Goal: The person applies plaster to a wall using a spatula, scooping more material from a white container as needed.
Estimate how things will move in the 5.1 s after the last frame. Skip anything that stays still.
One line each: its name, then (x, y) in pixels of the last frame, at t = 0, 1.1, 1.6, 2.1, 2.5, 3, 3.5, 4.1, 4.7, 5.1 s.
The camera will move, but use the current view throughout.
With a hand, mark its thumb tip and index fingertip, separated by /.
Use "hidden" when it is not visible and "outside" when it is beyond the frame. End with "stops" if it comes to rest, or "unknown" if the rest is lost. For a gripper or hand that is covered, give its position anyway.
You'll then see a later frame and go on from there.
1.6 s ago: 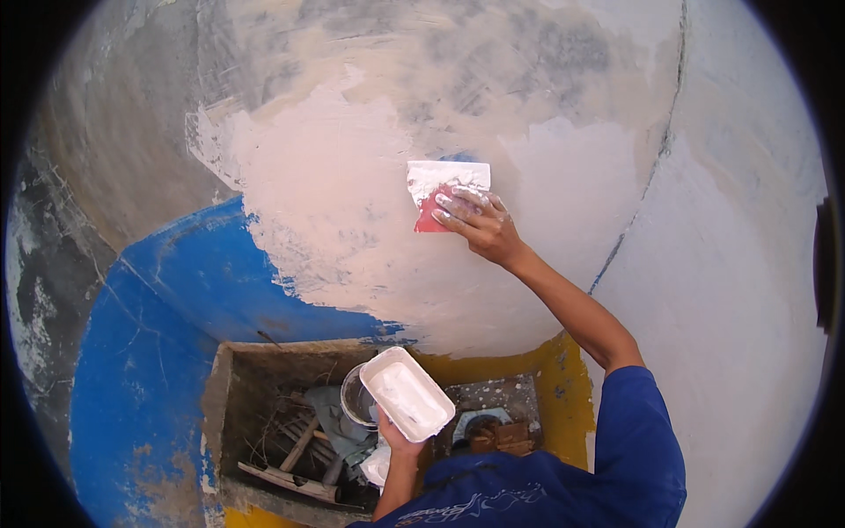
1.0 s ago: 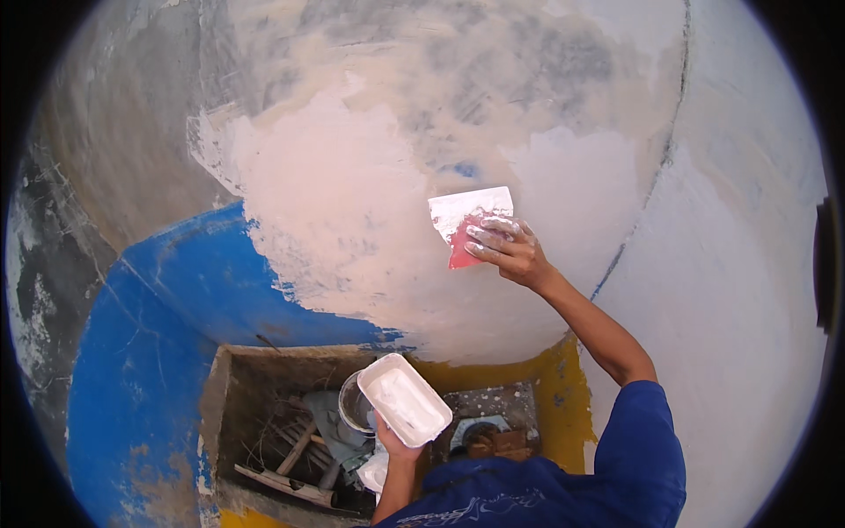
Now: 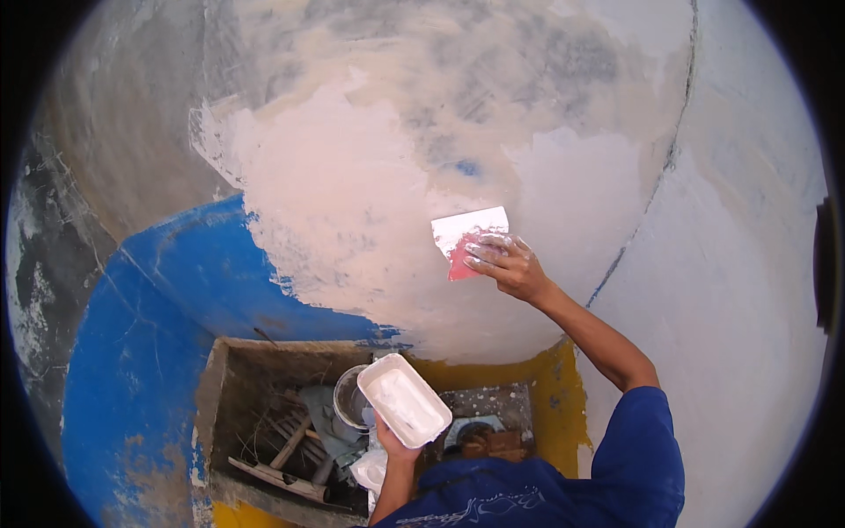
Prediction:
red plastic plastering spatula: (471, 239) (470, 210) (474, 222) (490, 246) (455, 185) (482, 238) (509, 198) (480, 186) (464, 257) (516, 182)
right hand: (491, 261)/(467, 260) (498, 234)/(470, 231) (504, 241)/(477, 237) (521, 263)/(492, 256) (485, 213)/(454, 204) (503, 263)/(480, 250) (531, 230)/(510, 214) (508, 218)/(480, 202) (486, 282)/(464, 272) (537, 216)/(517, 198)

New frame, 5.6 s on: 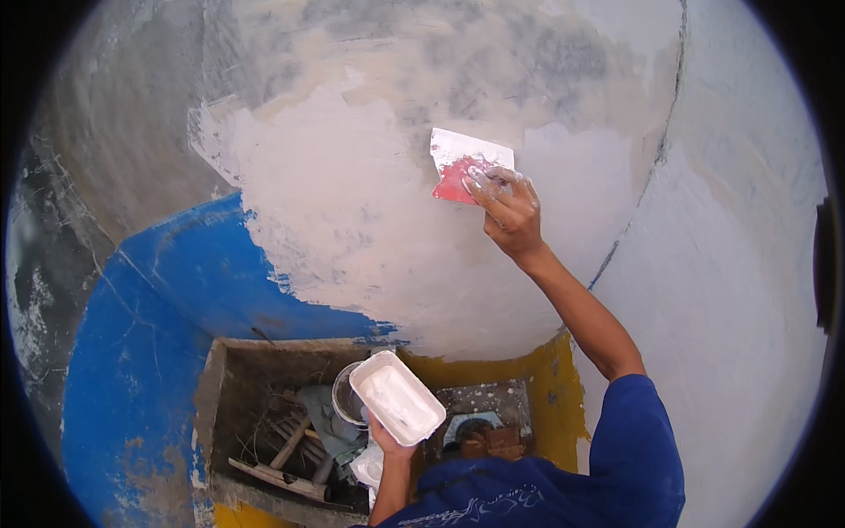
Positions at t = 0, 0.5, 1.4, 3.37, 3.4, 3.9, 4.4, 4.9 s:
red plastic plastering spatula: (469, 164) (505, 137) (539, 185) outside outside (634, 4) outside outside
white rectangular plaster container: (397, 397) (401, 396) (407, 394) hidden hidden (420, 396) (420, 394) (415, 391)
right hand: (498, 202)/(471, 181) (529, 175)/(508, 149) (562, 210)/(549, 195) (614, 10)/outside (608, 7)/outside (635, 34)/(631, 9) (577, 6)/outside outside

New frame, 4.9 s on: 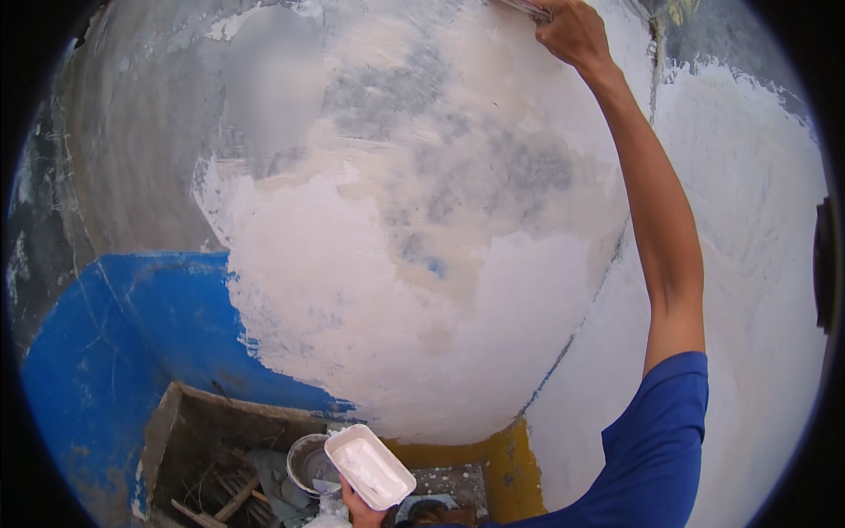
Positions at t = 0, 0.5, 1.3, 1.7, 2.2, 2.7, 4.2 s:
red plastic plastering spatula: (524, 8) (510, 17) (548, 77) (503, 121) (535, 88) (552, 52) hidden
right hand: (541, 16)/(521, 2) (530, 23)/(513, 18) (563, 89)/(550, 68) (505, 151)/(494, 123) (549, 117)/(537, 95) (551, 43)/(535, 33) outside

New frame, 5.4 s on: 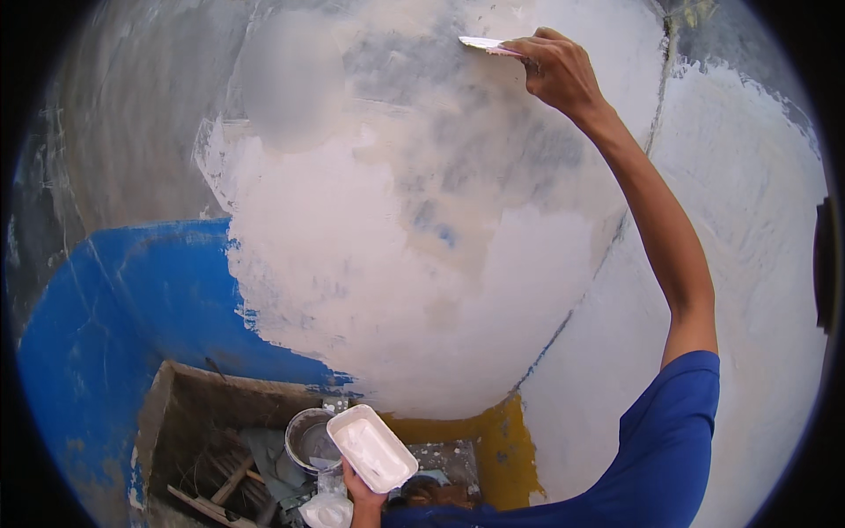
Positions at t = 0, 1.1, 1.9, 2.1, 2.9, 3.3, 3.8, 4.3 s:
red plastic plastering spatula: (495, 46) (555, 171) (447, 418) (422, 435) (406, 447) (423, 439) (425, 425) (492, 313)
white rectangular plaster container: (372, 449) (372, 449) (400, 444) (404, 447) (404, 441) (410, 440) (419, 432) (414, 441)
left hand: (340, 455)/(360, 436) (342, 455)/(363, 435) (362, 445)/(388, 430) (370, 449)/(394, 431) (369, 448)/(391, 430) (376, 441)/(400, 427) (390, 431)/(410, 422) (381, 440)/(403, 428)
right hand: (529, 61)/(500, 45) (578, 182)/(559, 165) (449, 421)/(446, 416) (428, 445)/(428, 437) (414, 456)/(413, 444) (429, 434)/(423, 433) (425, 433)/(427, 427) (508, 311)/(496, 303)

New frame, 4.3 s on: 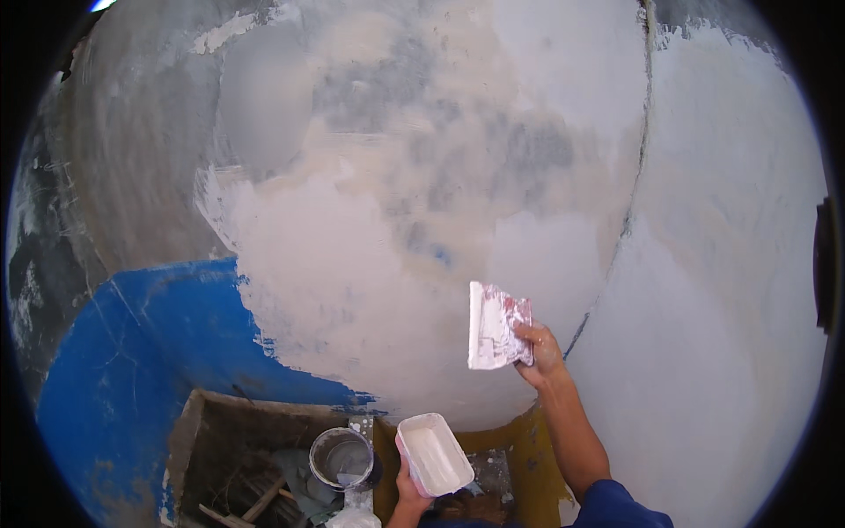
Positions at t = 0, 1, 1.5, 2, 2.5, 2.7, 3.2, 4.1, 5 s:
red plastic plastering spatula: (498, 326) outside outside (464, 5) outside (417, 41) (461, 102) (465, 84) outside
white rectangular plaster container: (434, 455) (415, 460) (408, 462) stops
left hand: (401, 456)/(424, 443) (387, 465)/(409, 451) (380, 469)/(402, 457) (379, 467)/(401, 455) (376, 469)/(399, 458) stops
right hand: (514, 323)/(502, 314) outside outside (496, 23)/(474, 15) outside (462, 64)/(452, 57) (495, 108)/(475, 95) (496, 86)/(470, 80) outside

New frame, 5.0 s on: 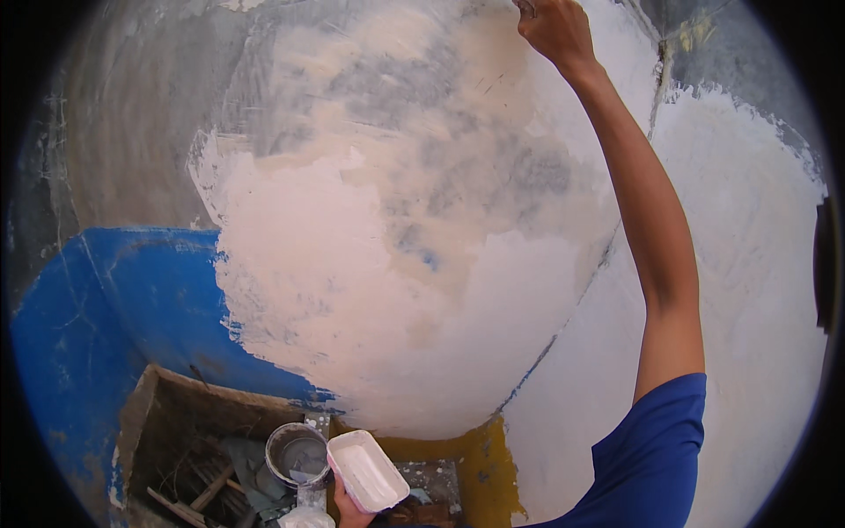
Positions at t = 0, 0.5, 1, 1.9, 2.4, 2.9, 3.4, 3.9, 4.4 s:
red plastic plastering spatula: (526, 7) (502, 86) (550, 43) (544, 53) (493, 132) (482, 137) (535, 117) (502, 134) (494, 180)
right hand: (529, 13)/outside (531, 103)/(505, 90) (565, 67)/(553, 42) (563, 70)/(551, 55) (524, 151)/(500, 135) (514, 154)/(494, 140) (551, 137)/(537, 115) (535, 148)/(512, 132) (517, 195)/(500, 172)

